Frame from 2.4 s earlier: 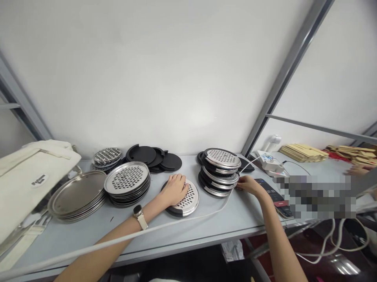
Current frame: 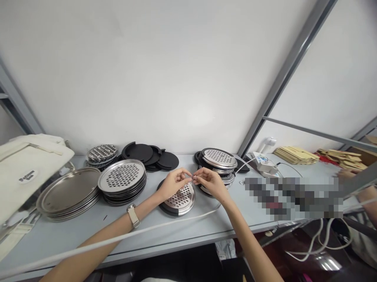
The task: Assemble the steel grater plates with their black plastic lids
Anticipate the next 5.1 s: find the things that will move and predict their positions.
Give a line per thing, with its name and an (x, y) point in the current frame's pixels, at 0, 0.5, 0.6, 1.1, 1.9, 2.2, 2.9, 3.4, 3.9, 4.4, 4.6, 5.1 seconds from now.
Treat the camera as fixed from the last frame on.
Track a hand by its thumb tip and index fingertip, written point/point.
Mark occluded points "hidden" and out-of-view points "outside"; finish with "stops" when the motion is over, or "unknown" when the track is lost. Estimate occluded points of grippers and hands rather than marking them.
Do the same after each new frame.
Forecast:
left hand: (192, 179)/(192, 176) (191, 179)/(190, 179) (191, 178)/(190, 179) (188, 180)/(190, 181) (187, 183)/(189, 182) (188, 182)/(189, 183) (189, 180)/(190, 177) (189, 179)/(190, 180) (188, 180)/(190, 181) (190, 183)/(192, 185) (189, 181)/(191, 183) (189, 178)/(188, 178)
right hand: (195, 177)/(195, 176) (194, 178)/(192, 179) (194, 178)/(193, 180) (194, 181)/(193, 183) (192, 184)/(193, 186) (192, 185)/(192, 186) (196, 185)/(195, 185) stops

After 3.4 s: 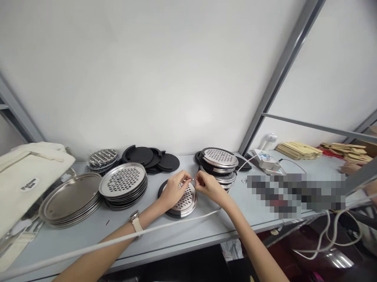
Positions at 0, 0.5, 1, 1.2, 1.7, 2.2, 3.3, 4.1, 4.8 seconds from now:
left hand: (190, 180)/(191, 181) (189, 181)/(191, 182) (191, 184)/(193, 186) (190, 182)/(192, 184) (190, 179)/(189, 179) (191, 183)/(192, 183) (190, 180)/(190, 180) (190, 176)/(186, 175) (185, 171)/(183, 172)

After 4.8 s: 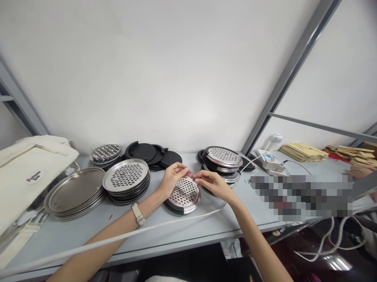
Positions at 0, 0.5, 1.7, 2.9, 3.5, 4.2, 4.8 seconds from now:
left hand: (189, 169)/(187, 169) (190, 171)/(188, 171) (192, 171)/(188, 172) (192, 171)/(189, 173) (195, 175)/(192, 177) (191, 172)/(189, 174) (193, 173)/(190, 174)

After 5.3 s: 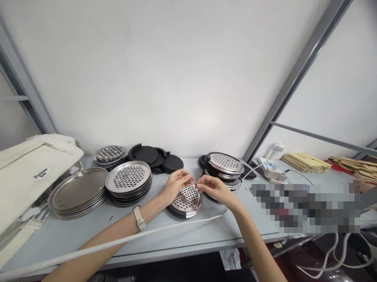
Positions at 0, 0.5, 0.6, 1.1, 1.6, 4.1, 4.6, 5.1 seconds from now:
round steel grater plate with black lid: (183, 198) (183, 198) (183, 198) (183, 198) (183, 198) (180, 184) (185, 194) (184, 198)
left hand: (191, 176)/(190, 177) (195, 178)/(192, 179) (195, 179)/(193, 180) (196, 181)/(195, 182) (193, 175)/(193, 179) (173, 164)/(180, 168) (183, 177)/(182, 177) (180, 179)/(179, 182)
right hand: (198, 187)/(197, 187) (198, 184)/(200, 188) (197, 185)/(200, 188) (195, 186)/(195, 189) (197, 183)/(198, 190) (192, 181)/(193, 190) (196, 183)/(198, 193) (197, 189)/(201, 200)

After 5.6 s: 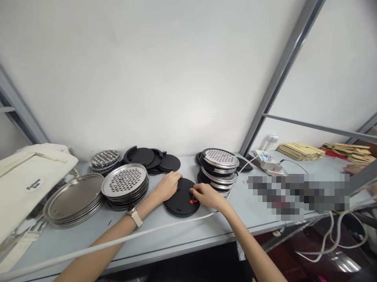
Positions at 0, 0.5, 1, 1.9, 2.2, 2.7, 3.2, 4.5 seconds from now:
round steel grater plate with black lid: (181, 197) (184, 206) (182, 212) (178, 221) (177, 215) stops
small metal ring clip: (191, 192) (192, 195) (194, 201) hidden hidden hidden hidden hidden
left hand: (177, 180)/(184, 180) (180, 181)/(189, 179) (176, 179)/(181, 177) (191, 189)/(187, 195) (193, 187)/(189, 192) (181, 194)/(182, 195) (180, 200)/(184, 193) (181, 202)/(186, 192)
right hand: (192, 189)/(196, 199) (191, 188)/(194, 197) (189, 199)/(193, 208) (200, 184)/(202, 192) (196, 188)/(198, 196) (189, 188)/(192, 196) (185, 186)/(191, 195) (185, 186)/(187, 194)

